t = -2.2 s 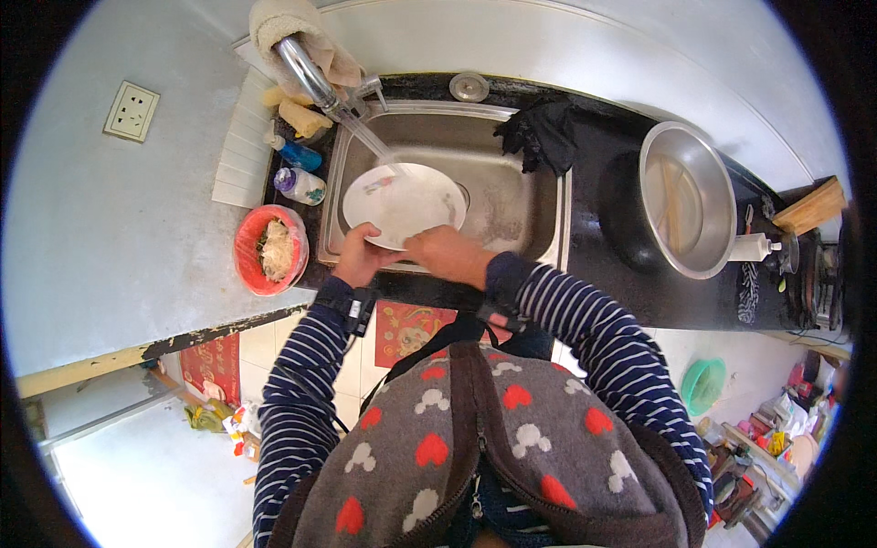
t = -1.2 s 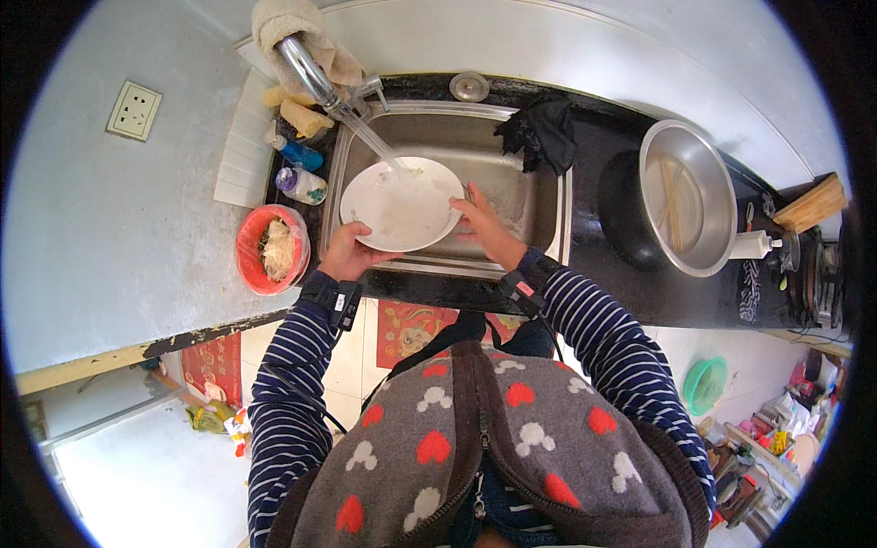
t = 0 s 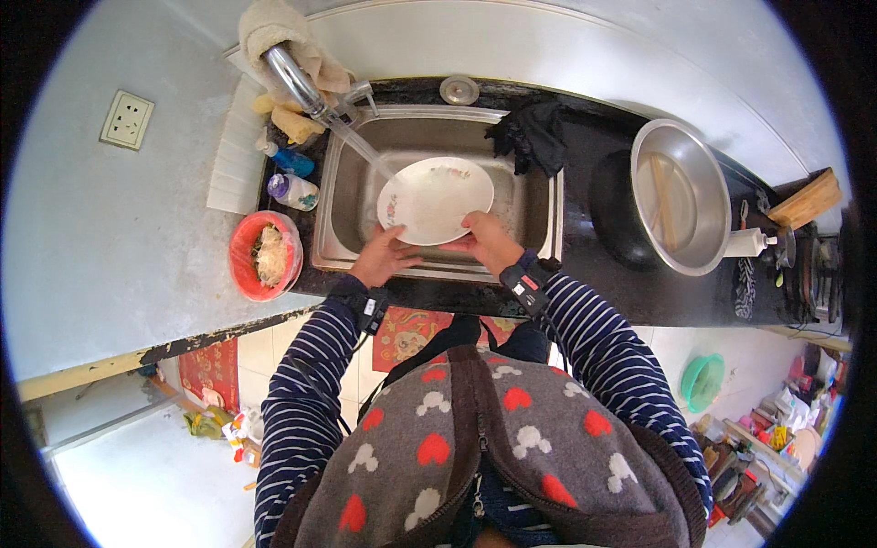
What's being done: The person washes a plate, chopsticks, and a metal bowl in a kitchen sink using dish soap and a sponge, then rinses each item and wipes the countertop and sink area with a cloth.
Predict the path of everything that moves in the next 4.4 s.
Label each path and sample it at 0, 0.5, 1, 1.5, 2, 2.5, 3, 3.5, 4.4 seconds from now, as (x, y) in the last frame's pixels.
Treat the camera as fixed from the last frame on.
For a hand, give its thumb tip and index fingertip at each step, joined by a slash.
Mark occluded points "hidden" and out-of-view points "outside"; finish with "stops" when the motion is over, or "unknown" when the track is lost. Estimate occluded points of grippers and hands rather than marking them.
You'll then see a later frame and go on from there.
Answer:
white floral plate: (436, 200) (416, 206) (420, 212) (390, 216) (388, 213) (391, 216) (390, 216) (395, 202) (559, 240)
left hand: (401, 228)/(405, 224) (392, 242)/(393, 210) (402, 245)/(410, 221) (376, 247)/(374, 216) (370, 243)/(370, 223) (376, 249)/(363, 220) (373, 251)/(358, 223) (355, 220)/(351, 177) (512, 263)/(510, 233)
right hand: (462, 220)/(455, 203) (457, 214)/(457, 219) (447, 230)/(452, 224) (490, 216)/(487, 216) (506, 184)/(498, 182) (377, 112)/(378, 116) (362, 102)/(355, 103) (430, 129)/(422, 131) (655, 229)/(662, 221)

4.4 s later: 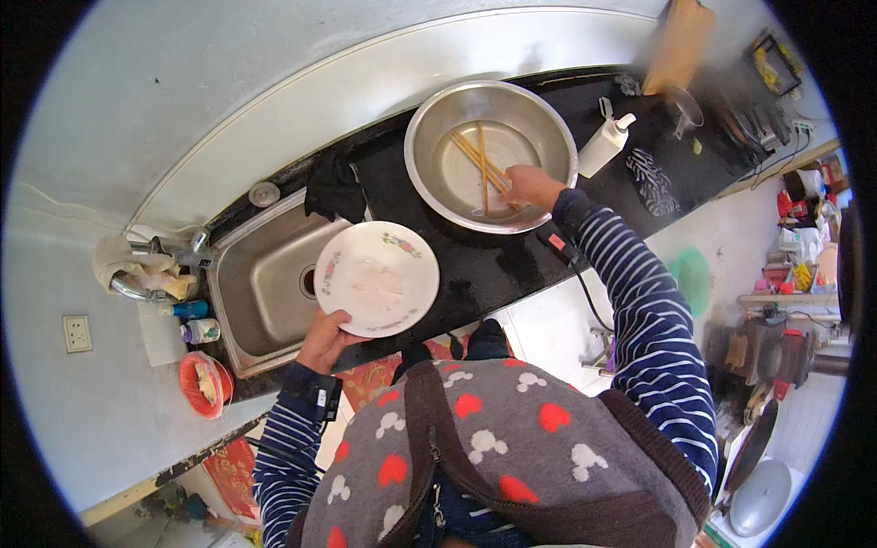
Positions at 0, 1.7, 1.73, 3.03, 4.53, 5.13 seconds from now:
white floral plate: (377, 278) (433, 263) stops
bunch of wooden chopsticks: (482, 163) (374, 173) (360, 190) (286, 277) (578, 151) (550, 145)
left hand: (349, 318)/(348, 289) (355, 251)/(365, 240) (353, 248)/(368, 237) (291, 280)/(301, 275) (582, 146)/(592, 152) (554, 138)/(567, 141)
right hand: (502, 199)/(511, 184) (387, 197)/(387, 207) (375, 215)/(378, 225) (421, 197)/(420, 195) (583, 93)/(583, 101) (600, 66)/(576, 81)

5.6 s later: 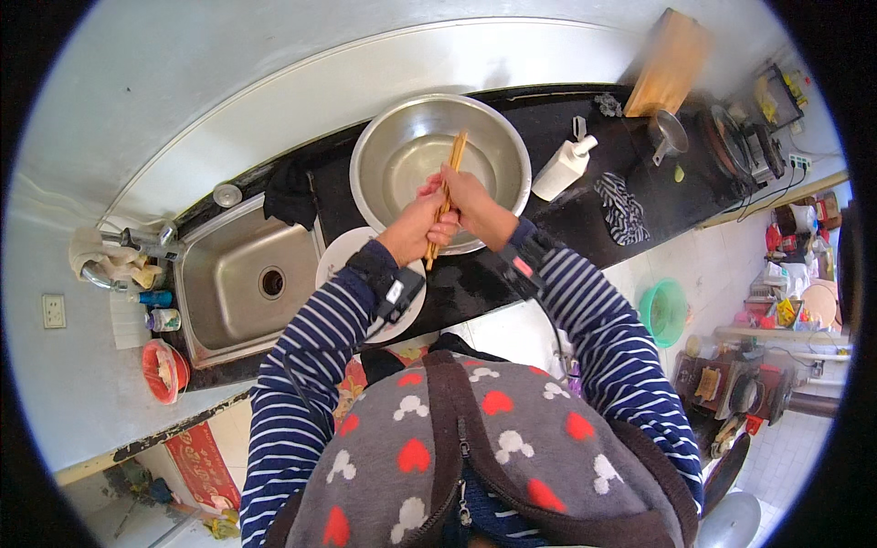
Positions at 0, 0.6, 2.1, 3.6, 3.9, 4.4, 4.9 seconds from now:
bunch of wooden chopsticks: (445, 196) (422, 195) (355, 288) (201, 314) (189, 318) (186, 316) (188, 309)
left hand: (444, 192)/(451, 203) (408, 214)/(419, 228) (322, 329)/(322, 346) (215, 335)/(221, 329) (203, 340)/(209, 335) stops
right hand: (447, 163)/(435, 183) (428, 151)/(420, 161) (517, 193)/(516, 200) (220, 257)/(201, 234) (183, 246)/(169, 227) (184, 243)/(165, 230) (204, 249)/(181, 244)

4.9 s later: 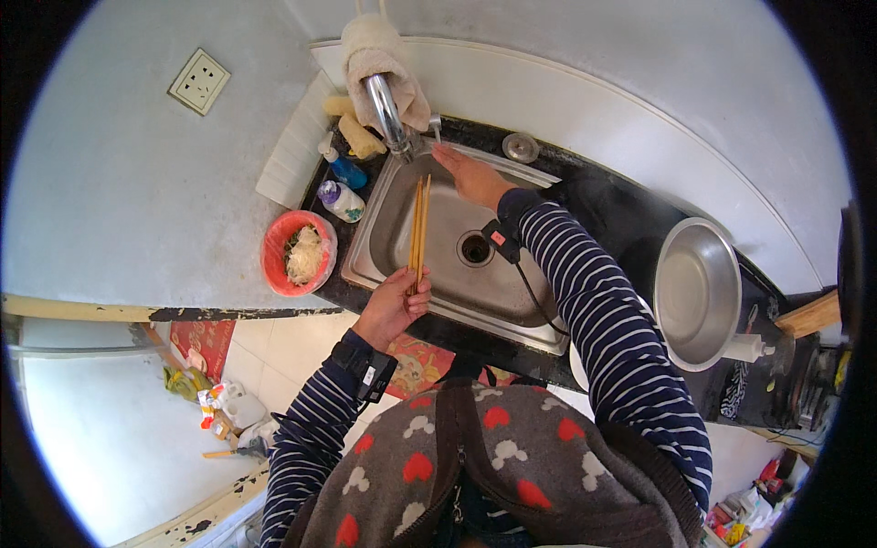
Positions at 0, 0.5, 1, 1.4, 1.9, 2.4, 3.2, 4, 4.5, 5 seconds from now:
bunch of wooden chopsticks: (419, 230) (447, 237) (429, 232) (427, 245) (433, 265) (437, 250) (405, 210) (424, 243) (563, 304) (598, 312)
left hand: (414, 269)/(426, 271) (440, 277)/(449, 281) (432, 273)/(438, 278) (432, 274)/(443, 283) (408, 200)/(419, 202) (426, 201)/(433, 207) (365, 178)/(369, 179) (381, 197)/(382, 201) (547, 247)/(552, 249) (583, 281)/(585, 280)
right hand: (458, 177)/(434, 149) (443, 231)/(433, 242) (420, 215)/(417, 219) (416, 242)/(415, 248) (422, 263)/(426, 286) (431, 251)/(431, 271) (463, 246)/(471, 236) (460, 291)/(463, 290) (614, 345)/(607, 344) (654, 374)/(650, 370)

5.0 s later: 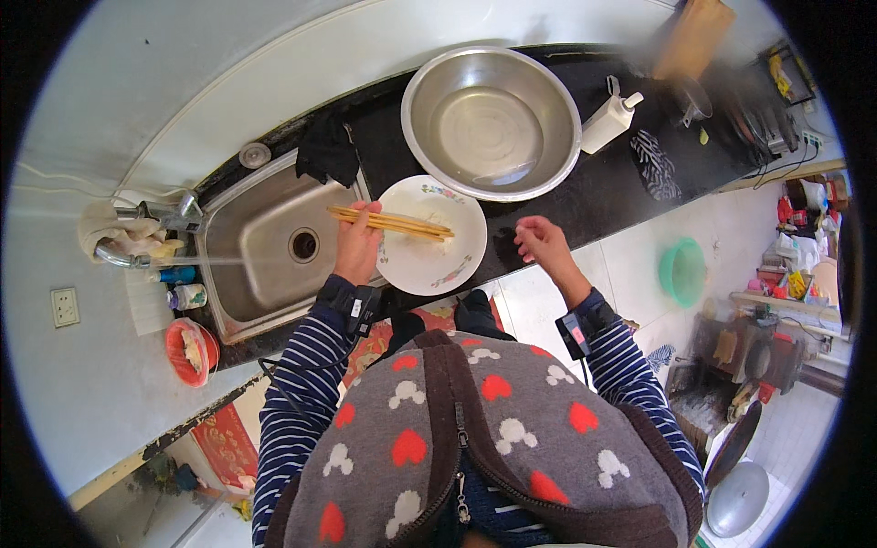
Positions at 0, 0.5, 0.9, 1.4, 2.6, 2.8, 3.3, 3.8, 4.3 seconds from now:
bunch of wooden chopsticks: (392, 222) (395, 238) stops
large metal bowl: (491, 123) (490, 122) (476, 118) (430, 114) (225, 274) (222, 279) (237, 274) (239, 268) (216, 286)
left hand: (363, 208)/(368, 205) (365, 250)/(368, 251) (363, 271)/(365, 272) (331, 229)/(345, 220) (251, 327)/(252, 321) (239, 334)/(242, 326) (241, 325)/(215, 316) (245, 322)/(214, 322) (225, 337)/(204, 332)
right hand: (518, 226)/(515, 225) (527, 175)/(524, 173) (528, 163)/(529, 163) (509, 148)/(511, 149) (281, 265)/(292, 247) (310, 253)/(312, 240) (355, 229)/(354, 225) (340, 243)/(339, 237) (421, 217)/(414, 212)

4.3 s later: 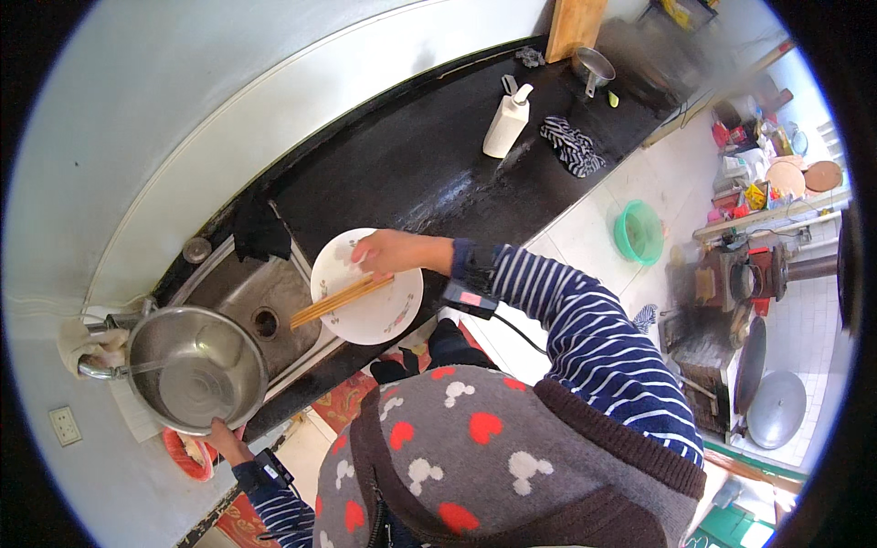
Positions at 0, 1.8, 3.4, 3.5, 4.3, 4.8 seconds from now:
large metal bowl: (196, 370) (234, 393) (203, 374) (205, 372) (211, 363) (219, 363)
steel wool scrubber: (529, 56) hidden (266, 401) (267, 401) (261, 405) (272, 381)
left hand: (215, 417)/(195, 416) (286, 431)/(286, 423) (239, 423)/(235, 416) (240, 424)/(236, 417) (234, 418)/(230, 408) (226, 413)/(228, 408)
right hand: (364, 268)/(358, 265) (529, 76)/(516, 57) (258, 412)/(245, 415) (258, 415)/(246, 418) (264, 422)/(249, 412) (270, 406)/(259, 401)

